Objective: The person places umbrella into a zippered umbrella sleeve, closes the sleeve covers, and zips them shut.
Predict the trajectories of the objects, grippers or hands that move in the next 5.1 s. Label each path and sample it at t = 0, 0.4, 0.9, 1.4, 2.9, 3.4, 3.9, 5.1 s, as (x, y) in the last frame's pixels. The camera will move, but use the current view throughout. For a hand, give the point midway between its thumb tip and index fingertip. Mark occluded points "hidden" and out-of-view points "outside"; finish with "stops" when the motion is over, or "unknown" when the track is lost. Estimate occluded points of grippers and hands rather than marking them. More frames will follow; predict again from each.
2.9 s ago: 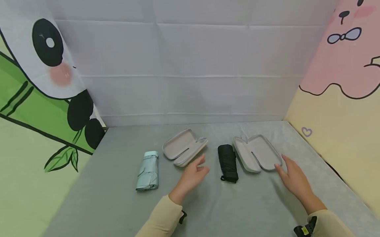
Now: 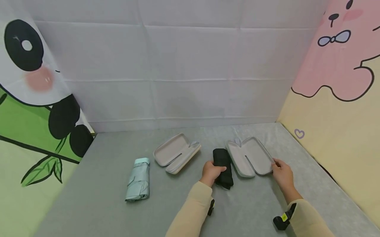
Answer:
black folded umbrella: (223, 168) (222, 168) (217, 163) (219, 160) (225, 155) (227, 154) (232, 154) (238, 151)
left hand: (215, 164) (215, 165) (209, 160) (210, 156) (217, 151) (220, 151) (223, 151) (230, 148)

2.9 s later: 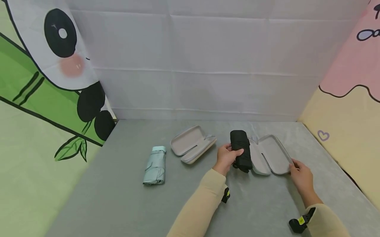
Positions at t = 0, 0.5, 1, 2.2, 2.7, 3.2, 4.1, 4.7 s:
black folded umbrella: (241, 151) (244, 150) (249, 151) (255, 148) (257, 149) (257, 152) (254, 156) (253, 156)
left hand: (233, 146) (236, 146) (240, 147) (247, 144) (248, 146) (248, 149) (245, 152) (245, 152)

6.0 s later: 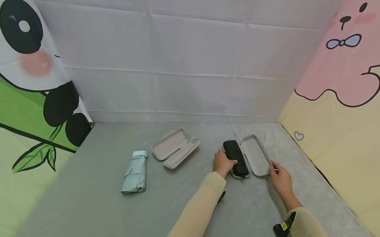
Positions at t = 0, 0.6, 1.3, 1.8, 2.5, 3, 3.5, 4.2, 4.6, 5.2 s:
right hand: (265, 163) (264, 162) (263, 162) (262, 161) (262, 160) (261, 160) (260, 159) (258, 160) (257, 160) (253, 160)

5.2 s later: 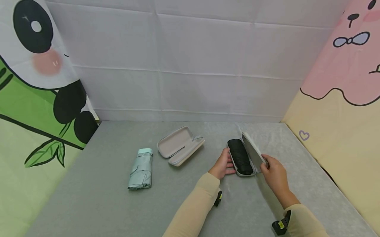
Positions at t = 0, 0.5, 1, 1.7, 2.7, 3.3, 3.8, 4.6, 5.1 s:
right hand: (257, 159) (253, 158) (250, 159) (245, 161) (239, 162) (236, 165) (234, 166) (232, 169) (232, 171)

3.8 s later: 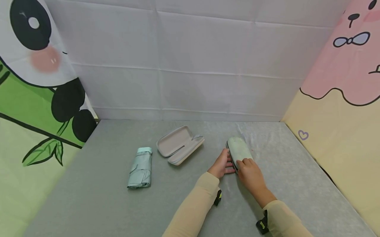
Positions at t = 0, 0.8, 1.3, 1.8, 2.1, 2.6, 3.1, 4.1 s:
left hand: (225, 152) (227, 156) (230, 156) (230, 153) (230, 154) (229, 154) (230, 153) (233, 155)
right hand: (233, 165) (231, 168) (232, 170) (234, 170) (248, 155) (247, 149) (242, 149) (244, 150)

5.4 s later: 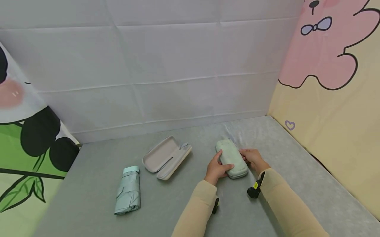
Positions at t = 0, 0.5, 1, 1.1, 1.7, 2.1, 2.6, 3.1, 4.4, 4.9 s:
right hand: (234, 152) (234, 152) (235, 153) (235, 153) (236, 156) (236, 157) (237, 159) (237, 159) (238, 161) (239, 162)

